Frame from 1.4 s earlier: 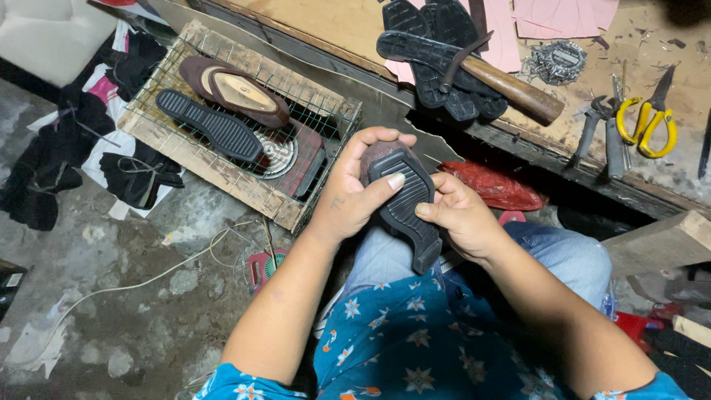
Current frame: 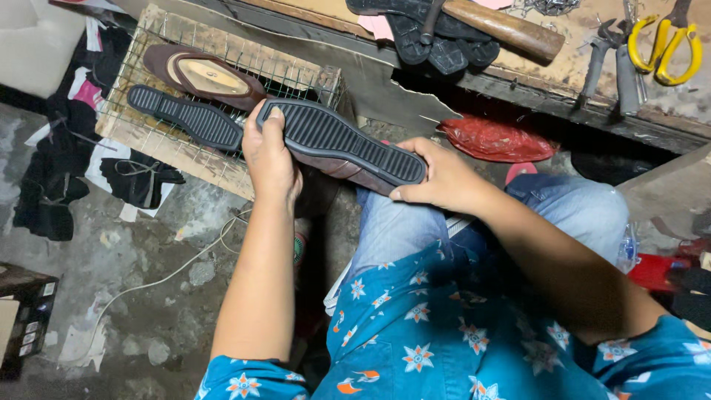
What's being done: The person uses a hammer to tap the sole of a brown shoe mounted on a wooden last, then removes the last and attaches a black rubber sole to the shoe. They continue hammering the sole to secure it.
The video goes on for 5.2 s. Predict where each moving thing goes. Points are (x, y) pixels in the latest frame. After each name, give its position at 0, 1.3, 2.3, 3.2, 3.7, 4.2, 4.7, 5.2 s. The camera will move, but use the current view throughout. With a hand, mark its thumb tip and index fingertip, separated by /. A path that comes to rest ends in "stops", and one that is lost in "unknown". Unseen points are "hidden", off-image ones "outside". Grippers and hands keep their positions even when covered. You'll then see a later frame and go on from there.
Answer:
brown shoe with black rubber sole: (342, 147) (456, 207) (473, 207) (441, 222) (409, 233) (408, 240) (410, 253) (450, 214)
left hand: (275, 113)/(274, 98) (402, 213)/(406, 180) (459, 212)/(449, 188) (413, 138)/(455, 161) (398, 137)/(418, 163) (402, 152)/(420, 175) (423, 241)/(428, 198) (424, 218)/(417, 180)
right hand: (397, 198)/(398, 153) (520, 232)/(521, 214) (516, 234)/(529, 208) (471, 210)/(473, 164) (427, 223)/(424, 192) (424, 230)/(425, 204) (425, 241)/(431, 206) (435, 228)/(431, 188)

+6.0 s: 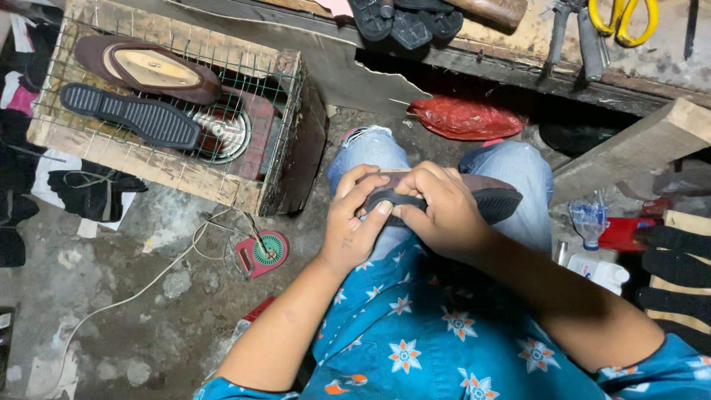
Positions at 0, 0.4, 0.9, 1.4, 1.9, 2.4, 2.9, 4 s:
brown shoe with black rubber sole: (435, 197) (443, 193) (447, 187) (447, 185) (449, 188) (447, 186) (450, 183) (455, 187)
left hand: (386, 207)/(386, 181) (388, 196)/(386, 178) (386, 187)/(390, 169) (388, 187)/(391, 170) (390, 195)/(393, 171) (406, 194)/(396, 172) (408, 190)/(398, 167) (449, 194)/(451, 160)
right hand: (397, 212)/(404, 195) (403, 208)/(412, 167) (442, 205)/(450, 173) (442, 194)/(457, 186) (424, 206)/(428, 184) (423, 198)/(435, 178) (435, 198)/(441, 168) (465, 194)/(474, 183)

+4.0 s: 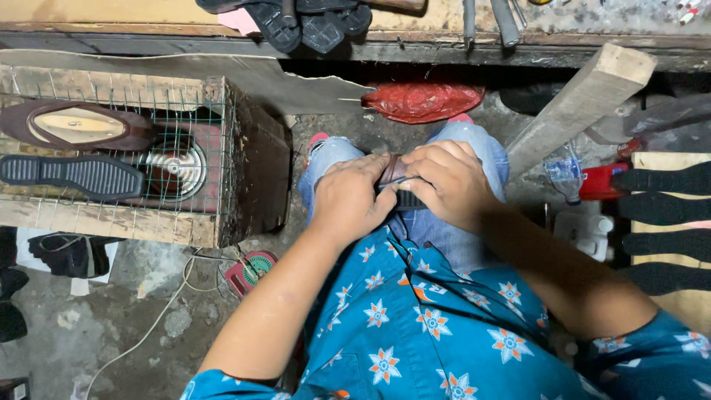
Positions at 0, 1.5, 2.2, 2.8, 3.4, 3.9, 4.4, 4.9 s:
brown shoe with black rubber sole: (396, 183) (407, 186) (416, 187) (419, 165) (382, 201) stops
left hand: (391, 191)/(388, 156) (419, 203)/(412, 161) (420, 203)/(413, 160) (430, 173)/(417, 129) (356, 221)/(345, 188) (379, 205)/(376, 192) (380, 201)/(384, 189) (399, 218)/(389, 191)
right hand: (407, 188)/(412, 176) (441, 188)/(458, 164) (465, 185)/(479, 168) (455, 200)/(492, 130) (408, 219)/(404, 180) (395, 202)/(400, 193) (395, 196)/(401, 188) (401, 204)/(411, 167)

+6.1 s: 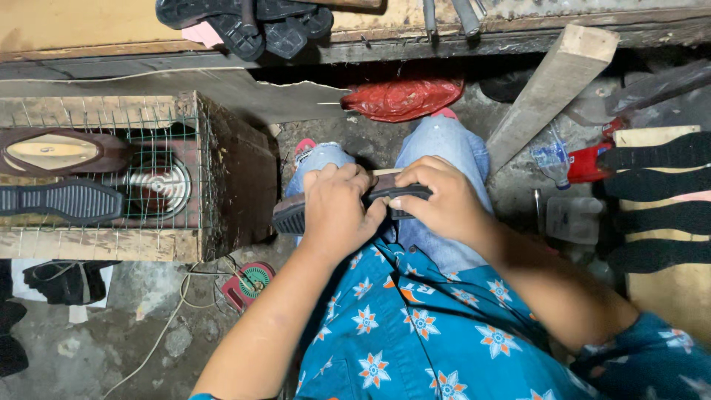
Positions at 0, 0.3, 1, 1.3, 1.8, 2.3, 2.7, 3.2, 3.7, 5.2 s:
brown shoe with black rubber sole: (358, 203) (361, 200) (353, 208) (350, 203) (339, 207) (352, 207) (347, 209) (342, 215) (341, 211) (377, 211)
left hand: (382, 205)/(372, 186) (380, 201)/(366, 184) (383, 208)/(370, 196) (345, 225)/(326, 183) (332, 209)/(320, 205) (337, 211)/(328, 207) (321, 216)/(310, 197) (311, 223)/(298, 220) (311, 224)/(288, 200) (373, 230)/(354, 179)
right hand: (396, 203)/(403, 185) (406, 204)/(412, 177) (408, 207)/(397, 178) (406, 210)/(396, 179) (357, 204)/(358, 192) (357, 218)/(353, 194) (357, 206)/(355, 187) (334, 221)/(333, 204) (341, 211)/(349, 183) (372, 216)/(382, 192)

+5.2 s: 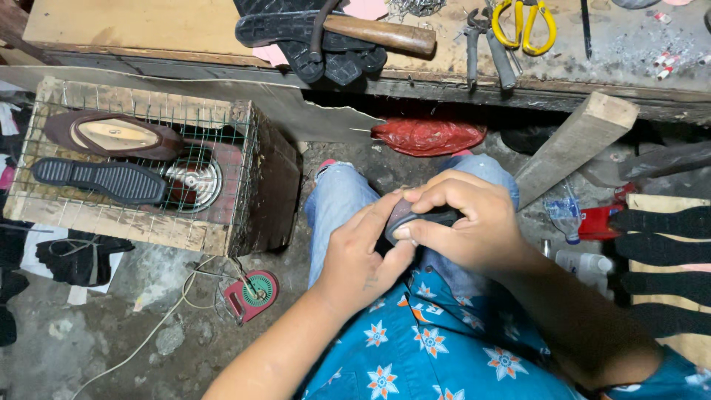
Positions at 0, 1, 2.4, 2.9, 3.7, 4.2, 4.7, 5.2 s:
brown shoe with black rubber sole: (413, 223) (390, 227) (373, 233) (373, 236) (385, 220) (401, 218) (404, 214) (403, 224)
left hand: (407, 241)/(398, 192) (378, 226)/(373, 203) (333, 240)/(336, 225) (334, 248)/(331, 225) (389, 251)/(383, 196) (402, 249)/(405, 194) (402, 242)/(410, 193) (400, 251)/(415, 203)
right hand: (408, 228)/(421, 207) (390, 232)/(396, 217) (353, 242)/(351, 216) (357, 246)/(354, 221) (409, 229)/(405, 194) (430, 220)/(429, 199) (429, 212)/(431, 195) (428, 222)/(430, 210)

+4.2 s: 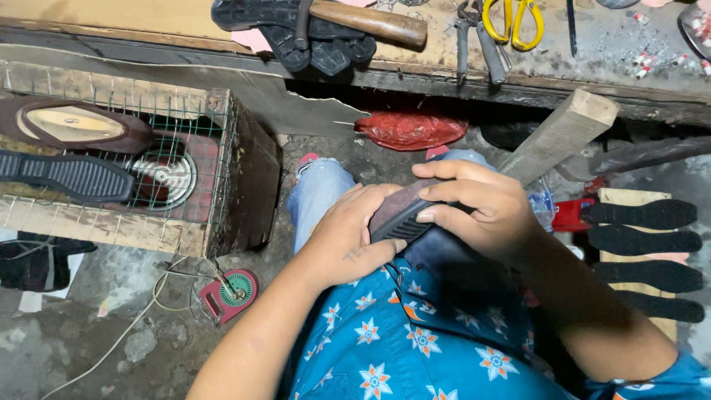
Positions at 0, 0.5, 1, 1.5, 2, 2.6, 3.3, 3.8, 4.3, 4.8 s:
brown shoe with black rubber sole: (398, 216) (400, 212) (399, 222) (388, 237) (400, 223) (387, 220) (379, 213) (390, 196) (395, 195) (394, 187)
wooden-handled hammer: (355, 18) (355, 18) (355, 18) (355, 18) (355, 18) (355, 18) hidden hidden (366, 19) (456, 196)
left hand: (399, 248)/(401, 191) (398, 241)/(406, 190) (397, 250)/(412, 200) (406, 265)/(416, 213) (389, 255)/(381, 195) (350, 254)/(330, 210) (351, 234)/(335, 203) (352, 215)/(342, 192) (356, 208)/(344, 187) (358, 180)/(352, 175)
right hand: (428, 218)/(428, 196) (425, 210)/(428, 192) (425, 220)/(429, 208) (439, 242)/(429, 186) (447, 214)/(440, 187) (454, 201)/(447, 185) (364, 229)/(370, 213) (369, 98)/(372, 56) (391, 62)/(398, 26) (465, 222)/(478, 194)

